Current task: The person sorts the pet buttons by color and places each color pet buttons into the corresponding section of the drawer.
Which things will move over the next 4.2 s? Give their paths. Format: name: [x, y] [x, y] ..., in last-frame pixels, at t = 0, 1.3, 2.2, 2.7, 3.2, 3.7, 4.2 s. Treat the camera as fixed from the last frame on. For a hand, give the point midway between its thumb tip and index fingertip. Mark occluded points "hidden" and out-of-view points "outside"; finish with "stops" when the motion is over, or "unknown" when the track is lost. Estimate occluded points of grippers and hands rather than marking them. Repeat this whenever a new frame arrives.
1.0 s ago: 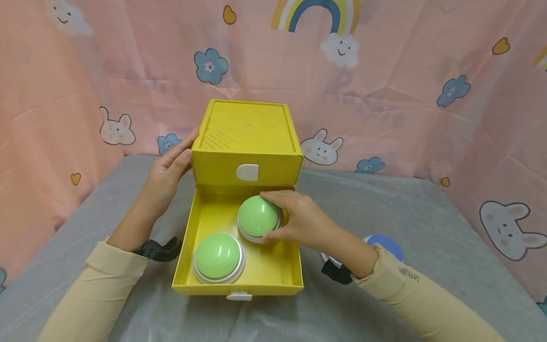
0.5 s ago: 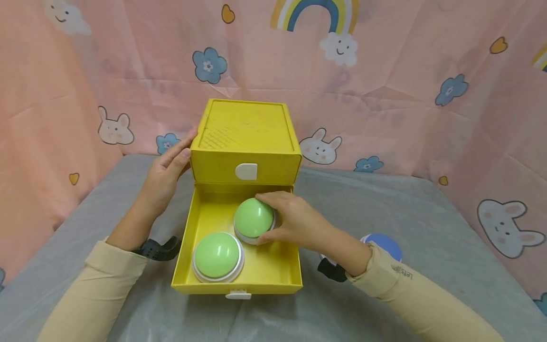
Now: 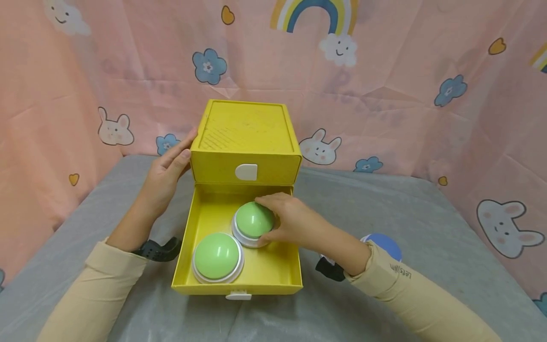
green pet button: [254, 223] [254, 223] [254, 223] [254, 223] [254, 223] [255, 215] [255, 210]
yellow drawer with white handle: [238, 246] [238, 246] [238, 246] [238, 247] [238, 245] [240, 240] [240, 235]
right hand: [266, 220] [264, 320] [252, 306] [252, 291] [251, 289] [252, 278] [253, 265]

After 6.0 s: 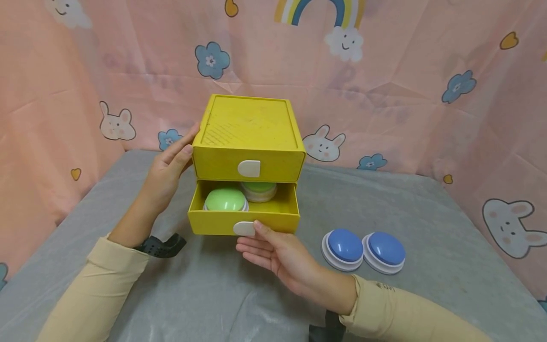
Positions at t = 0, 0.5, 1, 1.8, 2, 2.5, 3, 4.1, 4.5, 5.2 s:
yellow drawer with white handle: [244, 213] [245, 206] [246, 200] [246, 192] stops
yellow drawer with white handle: hidden hidden [245, 216] [245, 216] [245, 216] [245, 216] [245, 216] [245, 219] [243, 230] [242, 247]
right hand: [257, 227] [259, 213] [259, 202] [261, 196] [261, 196] [264, 211] [264, 221] [255, 226] [255, 243] [254, 279]

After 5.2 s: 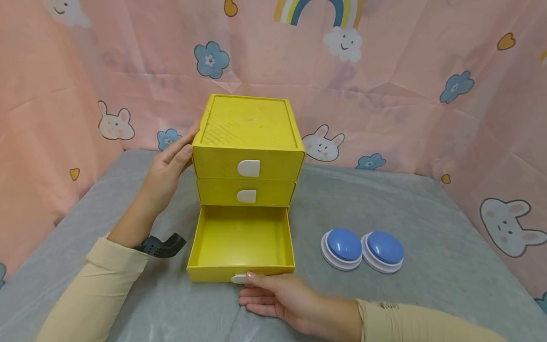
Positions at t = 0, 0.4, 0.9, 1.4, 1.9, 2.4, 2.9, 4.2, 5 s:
yellow drawer with white handle: [242, 247] [242, 254] [241, 260] stops
blue pet button: [343, 248] [343, 248] [343, 248] [343, 248] [343, 248] [343, 248] [345, 247] [295, 236] [237, 253]
right hand: [254, 279] [253, 294] [254, 309] [278, 301] [342, 226] [349, 233] [346, 241] [299, 233] [242, 249]

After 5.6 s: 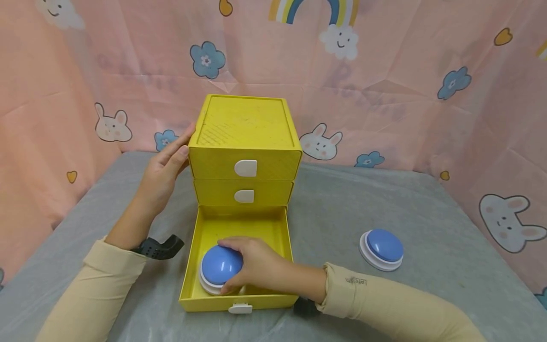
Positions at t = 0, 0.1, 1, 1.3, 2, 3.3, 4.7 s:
blue pet button: [382, 249] [382, 249] [382, 249] [382, 249] [382, 249] [373, 239] [273, 231]
right hand: [227, 264] [226, 265] [304, 237] [357, 233] [393, 241] [382, 234] [285, 225]

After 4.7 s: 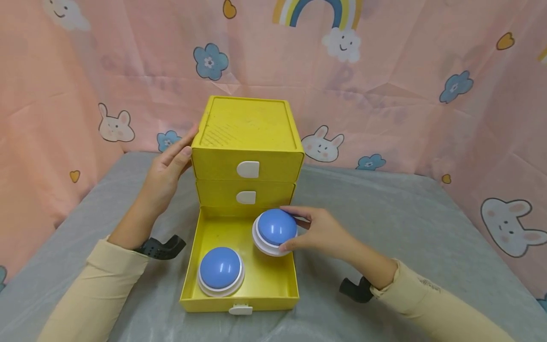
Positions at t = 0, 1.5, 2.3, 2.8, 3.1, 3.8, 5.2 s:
yellow drawer with white handle: [241, 262] [241, 262] [241, 262] [241, 262] [241, 261] [242, 248] [245, 217]
blue pet button: [221, 271] [221, 271] [221, 271] [221, 271] [221, 271] [223, 247] hidden
blue pet button: [275, 232] [256, 240] [256, 240] [256, 240] [256, 240] [256, 224] hidden
right hand: [286, 226] [266, 235] [270, 322] [259, 324] [254, 317] [254, 278] [259, 218]

